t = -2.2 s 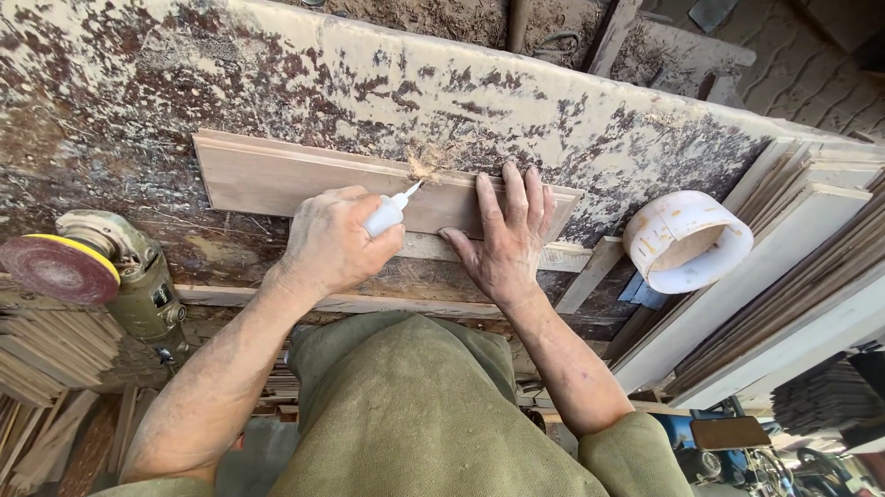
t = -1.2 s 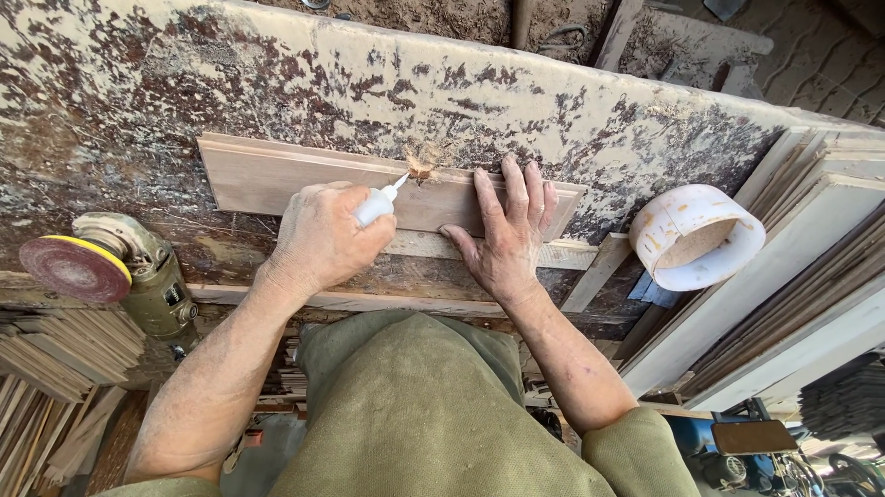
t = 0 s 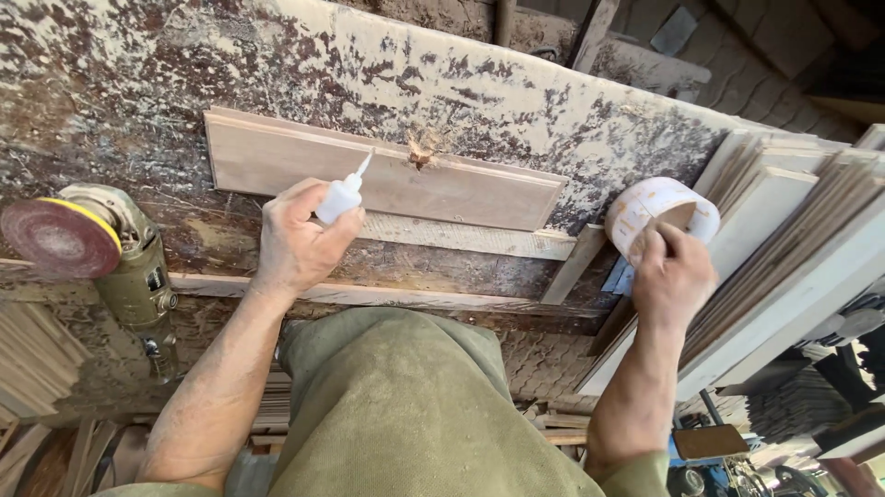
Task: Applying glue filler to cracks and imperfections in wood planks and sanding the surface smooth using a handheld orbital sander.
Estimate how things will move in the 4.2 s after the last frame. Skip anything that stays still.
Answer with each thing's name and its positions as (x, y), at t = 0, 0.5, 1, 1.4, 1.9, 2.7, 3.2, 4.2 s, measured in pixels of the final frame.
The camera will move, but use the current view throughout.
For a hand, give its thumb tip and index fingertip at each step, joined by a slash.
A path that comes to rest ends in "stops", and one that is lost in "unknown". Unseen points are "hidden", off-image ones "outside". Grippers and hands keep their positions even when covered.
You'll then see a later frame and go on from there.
short light wooden plank: (387, 177) (387, 177) (387, 177) (387, 177) (387, 177) (364, 177) (381, 258) (414, 303)
small white glue bottle: (340, 199) (322, 249) (315, 273) (306, 289) (442, 305) (667, 236) stops
left hand: (363, 209)/(344, 220) (338, 269)/(321, 276) (322, 292)/(315, 292) (328, 313)/(310, 305) (445, 334)/(448, 314) (168, 162)/(125, 181) (237, 314)/(216, 299) (139, 362)/(25, 388)
right hand: (647, 234)/(657, 228) (619, 232)/(612, 234) (387, 211)/(427, 164) (328, 232)/(354, 162) (430, 349)/(452, 297) (464, 262)/(512, 223) (455, 281)/(523, 242) (458, 358)/(480, 337)

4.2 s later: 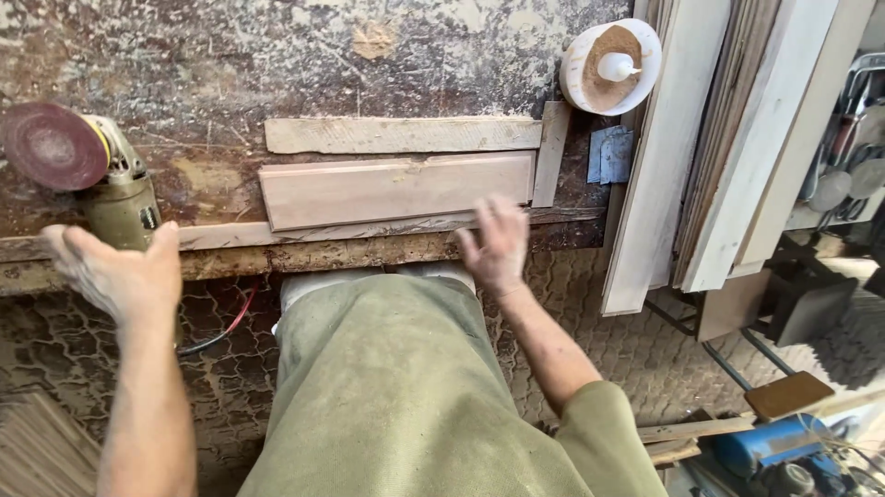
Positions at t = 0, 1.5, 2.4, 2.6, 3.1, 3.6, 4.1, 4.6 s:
olive green electric sander: (122, 214) (323, 343) (407, 239) (381, 239) (517, 240) (347, 233) (473, 243) (358, 244)
left hand: (165, 233)/(69, 225) (372, 313)/(319, 336) (428, 270)/(382, 249) (413, 263)/(364, 247) (519, 269)/(485, 239) (378, 262)/(330, 243) (484, 274)/(445, 245) (390, 272)/(335, 253)
right hand: (458, 225)/(475, 200) (419, 359)/(398, 319) (521, 222)/(524, 196) (524, 219)/(525, 199) (569, 186)/(570, 173) (535, 176)/(563, 172) (546, 156)/(557, 171) (538, 169)/(569, 171)

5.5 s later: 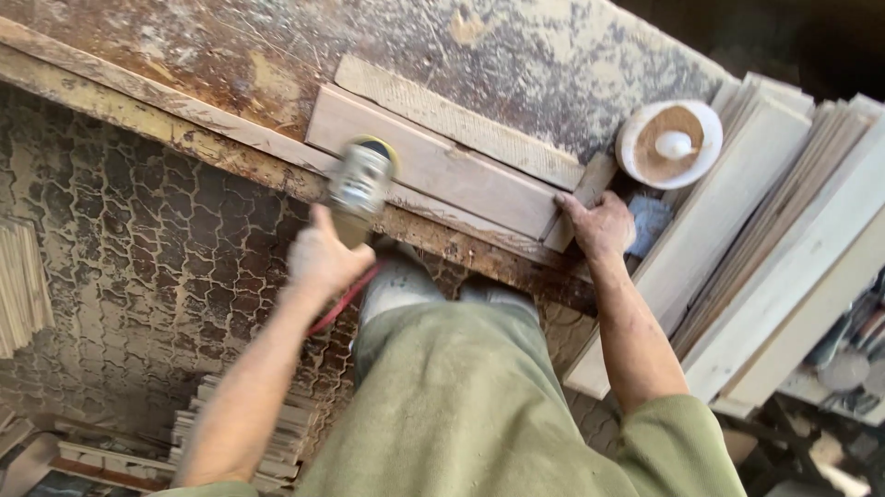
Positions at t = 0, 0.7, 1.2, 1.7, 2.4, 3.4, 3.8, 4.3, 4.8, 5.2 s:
olive green electric sander: (351, 217) (390, 186) (408, 175) (439, 181) (430, 173) (420, 168) (433, 179) (404, 249) (429, 246) (424, 241)
left hand: (366, 248)/(327, 218) (393, 234)/(355, 202) (421, 219)/(378, 191) (447, 223)/(409, 193) (444, 218)/(404, 188) (437, 214)/(391, 189) (449, 223)/(403, 196) (416, 290)/(372, 250) (427, 285)/(399, 248) (425, 274)/(395, 235)
right hand: (560, 200)/(591, 214) (435, 228)/(442, 205) (438, 233)/(438, 216) (439, 244)/(445, 232) (442, 243)/(445, 225) (440, 252)/(441, 232) (438, 256)/(438, 236) (485, 266)/(485, 265) (532, 232)/(534, 221) (526, 209)/(538, 195)

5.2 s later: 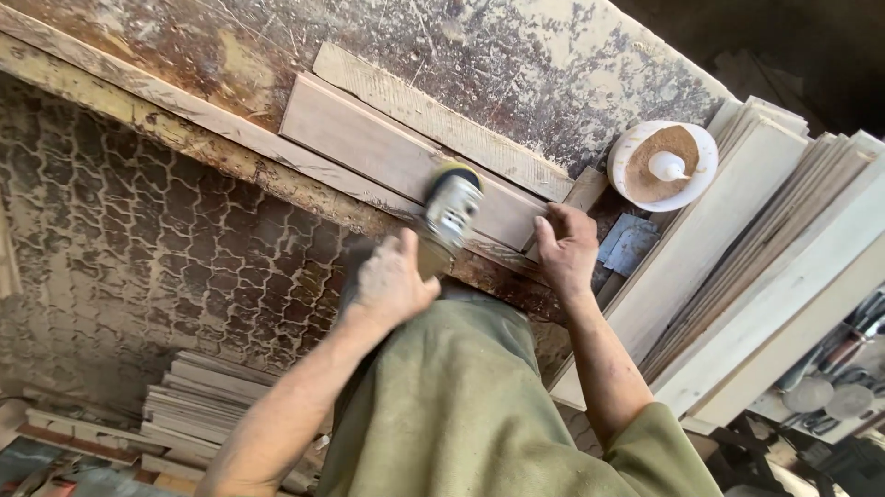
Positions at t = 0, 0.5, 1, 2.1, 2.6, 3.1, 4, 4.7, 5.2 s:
small white glue bottle: (666, 166) (666, 166) (666, 166) (666, 166) (666, 166) (694, 175) (430, 208) (430, 204) (442, 225)
olive green electric sander: (434, 250) (281, 172) (422, 263) (69, 152) (164, 71) (182, 107) stops
left hand: (432, 280)/(402, 238) (301, 213)/(261, 171) (408, 297)/(392, 253) (7, 166)/(64, 105) (189, 97)/(142, 66) (294, 142)/(273, 114) (433, 211)/(417, 219) (433, 209)/(416, 214) (442, 226)/(433, 230)
right hand: (537, 220)/(550, 207) (527, 207)/(536, 195) (526, 205)/(535, 195) (179, 278)/(186, 256) (497, 208)/(507, 190) (706, 185)/(705, 188) (508, 215)/(527, 190) (513, 226)/(531, 202) (470, 255)/(482, 233)

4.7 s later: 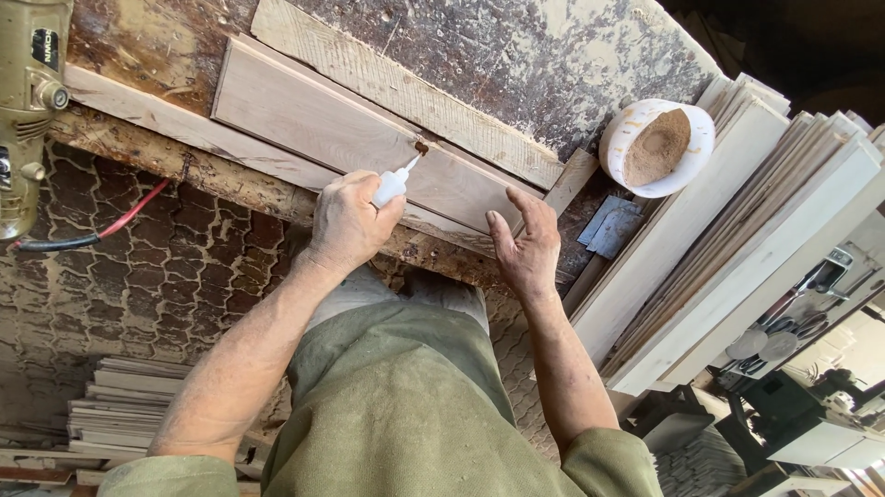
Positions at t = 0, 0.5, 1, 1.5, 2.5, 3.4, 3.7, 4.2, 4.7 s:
short light wooden plank: (371, 139) (371, 139) (371, 139) (396, 143) (345, 187) (381, 162) (381, 162) (396, 163) (385, 144)
small white glue bottle: (390, 186) (404, 209) (273, 191) (145, 201) (220, 216) (362, 231) (362, 231) (354, 231) (336, 223)
left hand: (400, 196)/(379, 202) (411, 215)/(400, 219) (293, 203)/(270, 179) (143, 222)/(114, 187) (229, 239)/(169, 206) (380, 243)/(356, 240) (377, 243)/(352, 244) (369, 243)/(351, 238) (352, 252)/(331, 214)
right hand: (490, 214)/(509, 188) (443, 246)/(454, 220) (310, 158)/(304, 115) (213, 125)/(232, 74) (440, 244)/(456, 244) (449, 211)/(447, 207) (449, 210)/(445, 207) (456, 218)/(453, 201) (463, 185)/(471, 170)

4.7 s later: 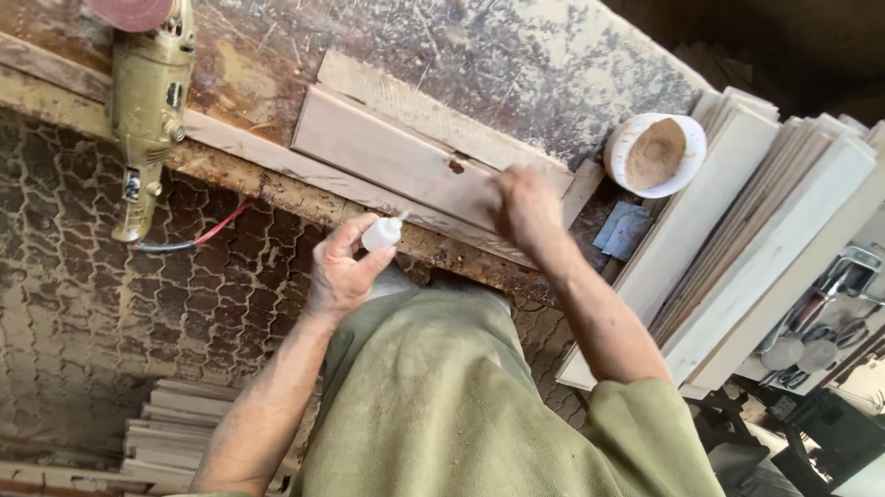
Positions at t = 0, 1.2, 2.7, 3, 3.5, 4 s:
short light wooden plank: (422, 168) (445, 187) stops
small white glue bottle: (382, 233) (680, 177) stops
olive green electric sander: (149, 94) (180, 90) (381, 248) (361, 230) (411, 239) (389, 234)
left hand: (396, 250)/(380, 219) (216, 98)/(188, 51) (403, 276)/(359, 228) (387, 258)/(336, 217) (420, 265)/(382, 223) (402, 260)/(362, 225)
right hand: (489, 199)/(495, 186) (413, 217)/(419, 188) (504, 253)/(515, 230) (510, 249)/(520, 225) (514, 252)/(530, 227) (516, 252)/(529, 232)

